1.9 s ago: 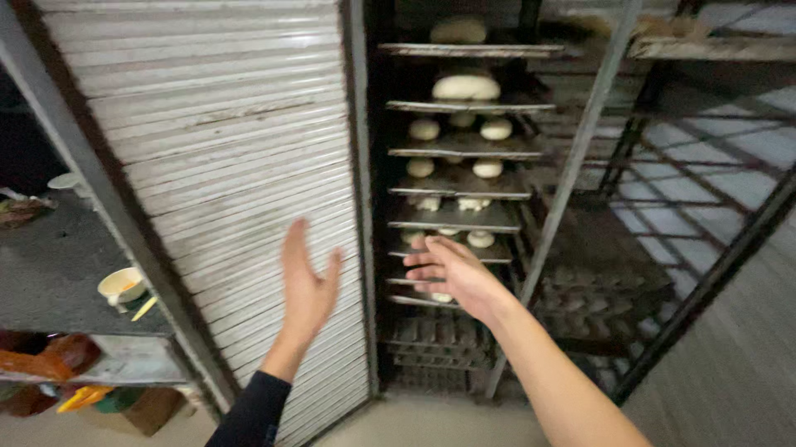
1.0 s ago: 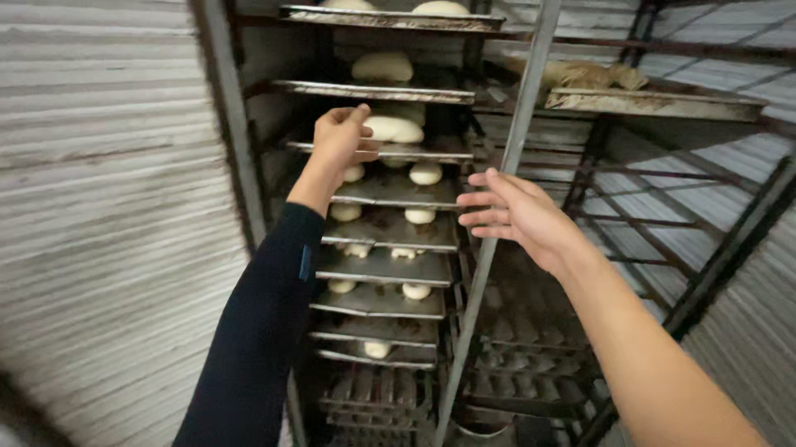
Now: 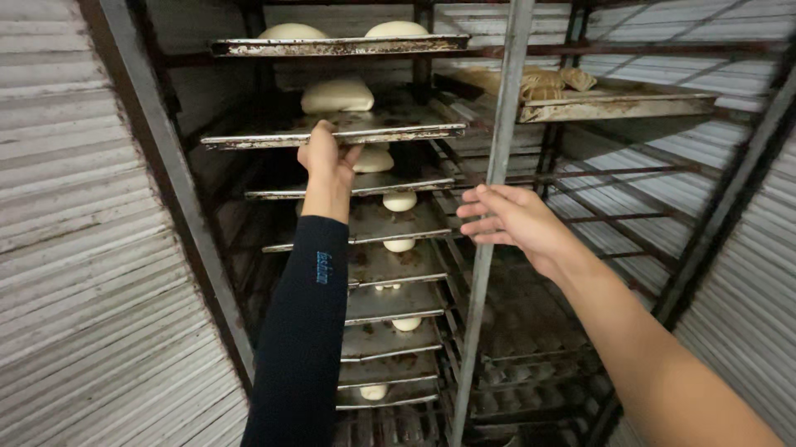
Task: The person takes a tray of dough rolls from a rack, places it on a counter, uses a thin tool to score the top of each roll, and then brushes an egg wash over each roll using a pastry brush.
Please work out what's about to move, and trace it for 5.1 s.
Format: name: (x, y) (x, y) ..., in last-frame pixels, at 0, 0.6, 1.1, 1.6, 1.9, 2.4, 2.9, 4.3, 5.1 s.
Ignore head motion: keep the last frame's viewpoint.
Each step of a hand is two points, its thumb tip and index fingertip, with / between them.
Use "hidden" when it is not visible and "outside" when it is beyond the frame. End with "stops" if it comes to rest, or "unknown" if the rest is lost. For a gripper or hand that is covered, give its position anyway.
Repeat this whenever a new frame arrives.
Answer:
stained metal baking tray with one large dough loaf: (338, 120) (323, 221) hidden outside outside outside outside outside (68, 442)
left hand: (330, 123)/(332, 122) (297, 208)/(304, 201) outside unknown
right hand: (482, 188)/(465, 199) (687, 348)/(608, 347) outside outside outside outside outside (50, 386)/(62, 396) outside

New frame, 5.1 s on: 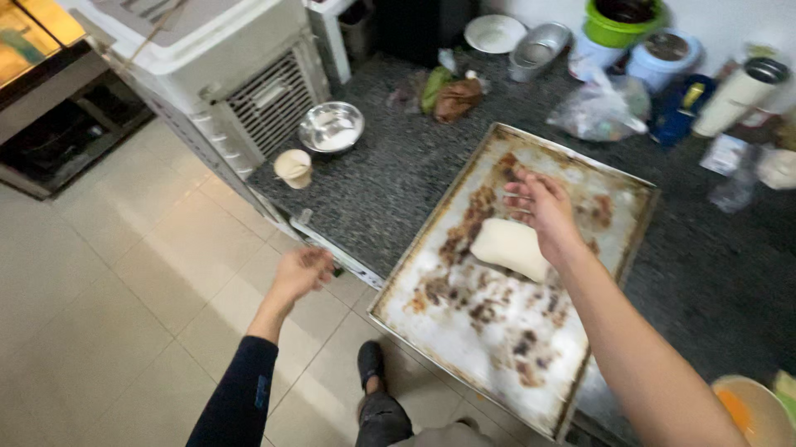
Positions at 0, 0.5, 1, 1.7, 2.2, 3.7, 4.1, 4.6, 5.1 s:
thin toothpick: hidden hidden hidden hidden (315, 154) (525, 213) (522, 221) (541, 215) (558, 214)
left hand: (330, 255)/(331, 255) (230, 181)/(230, 179) (261, 197)/(261, 199) (248, 188)/(247, 188) (301, 148)/(304, 146) (521, 218)/(514, 218) (515, 226)/(507, 227) (535, 220)/(526, 223) (551, 219)/(538, 221)
right hand: (530, 178)/(519, 177) (344, 159)/(339, 161) (319, 169)/(316, 173) (312, 166)/(309, 171) (328, 158)/(328, 163) (596, 260)/(592, 268) (593, 263)/(587, 273) (593, 268)/(584, 272) (597, 269)/(586, 272)

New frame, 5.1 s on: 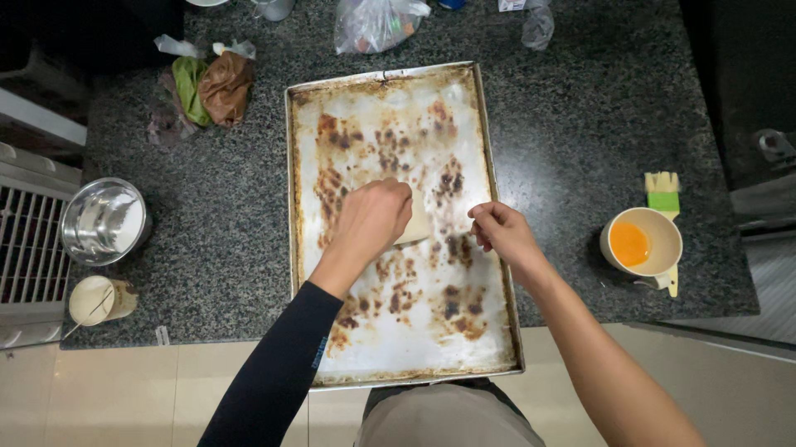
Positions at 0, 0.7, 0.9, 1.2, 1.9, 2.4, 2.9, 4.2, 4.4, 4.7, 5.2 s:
stained metal baking tray with one large dough loaf: (404, 227) (404, 227) (404, 227) (404, 227) (404, 227) (404, 227) (343, 170) (235, 335) outside outside outside
thin toothpick: (412, 191) (318, 202) (247, 254) (167, 325) hidden hidden hidden hidden hidden hidden hidden
left hand: (407, 200)/(397, 206) (321, 212)/(320, 209) (243, 256)/(253, 256) (152, 318)/(157, 315) (136, 320)/(150, 319) (191, 297)/(201, 303) (265, 287)/(271, 280) (45, 433)/(68, 419) outside outside outside
right hand: (476, 212)/(470, 218) (446, 192)/(440, 202) (384, 189)/(379, 200) (277, 224)/(277, 234) (214, 271)/(217, 279) (315, 242)/(314, 247) (437, 277)/(435, 279) outside outside outside outside

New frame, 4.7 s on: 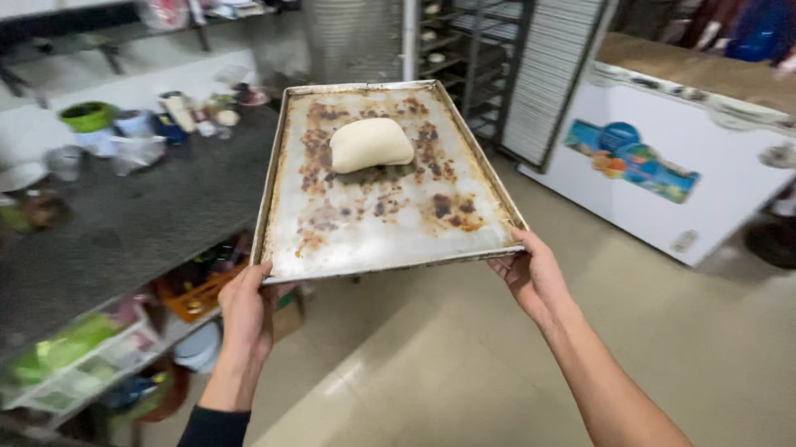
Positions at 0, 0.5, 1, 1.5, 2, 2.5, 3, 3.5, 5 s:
stained metal baking tray with one large dough loaf: (379, 176) (508, 180) (544, 101) (516, 37) (490, 2) outside outside outside outside
left hand: (265, 268)/(278, 261) (384, 250)/(396, 245) (438, 171)/(449, 173) (448, 95)/(456, 97) (437, 54)/(442, 56) (422, 33)/(426, 34) (412, 10)/(413, 12) outside outside
right hand: (515, 230)/(502, 226) (664, 255)/(650, 253) (683, 155)/(672, 153) (625, 68)/(614, 68) (569, 23)/(562, 27) (533, 2)/(525, 7) outside outside outside/(410, 4)

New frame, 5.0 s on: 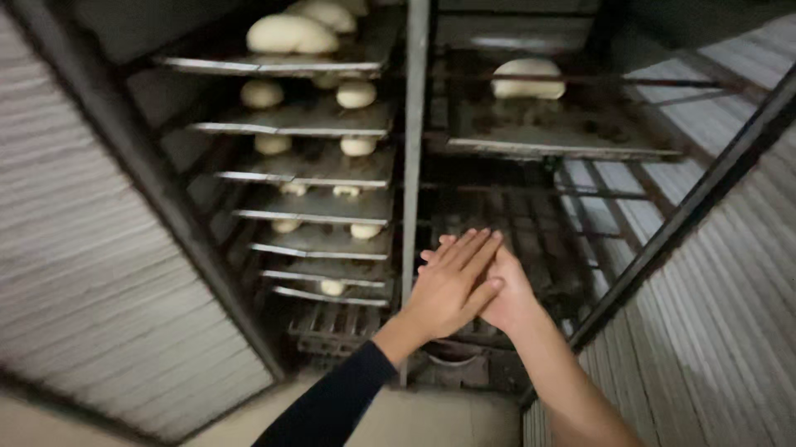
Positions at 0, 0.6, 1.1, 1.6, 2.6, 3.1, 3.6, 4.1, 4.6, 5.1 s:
left hand: (499, 284)/(495, 238) (291, 296)/(274, 259) (215, 158)/(225, 145) outside/(220, 0) outside outside unknown
right hand: (492, 235)/(446, 241) (440, 230)/(406, 243) (358, 154)/(336, 163) (288, 91)/(274, 104) (322, 75)/(314, 90) (260, 189)/(247, 189) outside/(125, 421) (63, 403)/(84, 361) outside outside

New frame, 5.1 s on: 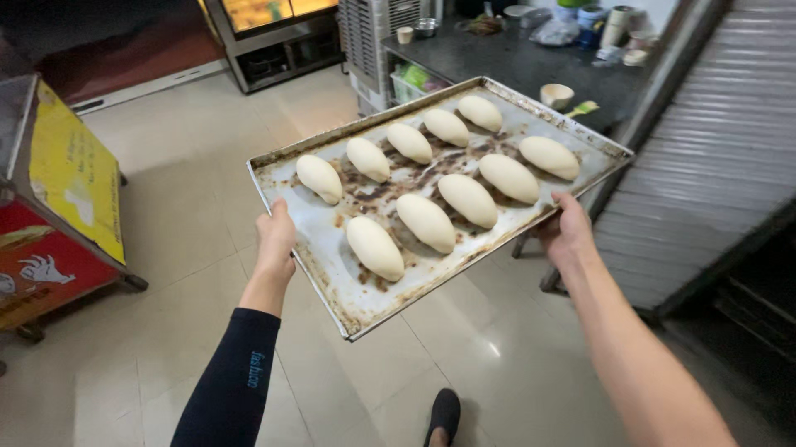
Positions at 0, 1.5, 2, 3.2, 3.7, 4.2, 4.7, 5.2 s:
metal baking tray with ten oval dough rolls: (423, 192) (491, 170) (525, 187) (536, 215) stops
double-edge razor blade: hidden hidden (436, 73) (436, 73) (436, 73) (404, 92) (429, 67) (504, 56)
left hand: (280, 197)/(288, 209) (410, 107)/(409, 120) (469, 103)/(464, 114) (490, 95)/(483, 100) (409, 104)/(407, 99) (399, 117)/(398, 125) (422, 98)/(423, 102) (498, 75)/(496, 82)
right hand: (554, 193)/(544, 187) (581, 212)/(565, 222) (582, 244)/(565, 248) (592, 147)/(582, 154) (541, 105)/(538, 112) (495, 94)/(487, 101) (477, 85)/(474, 95) (508, 88)/(509, 96)

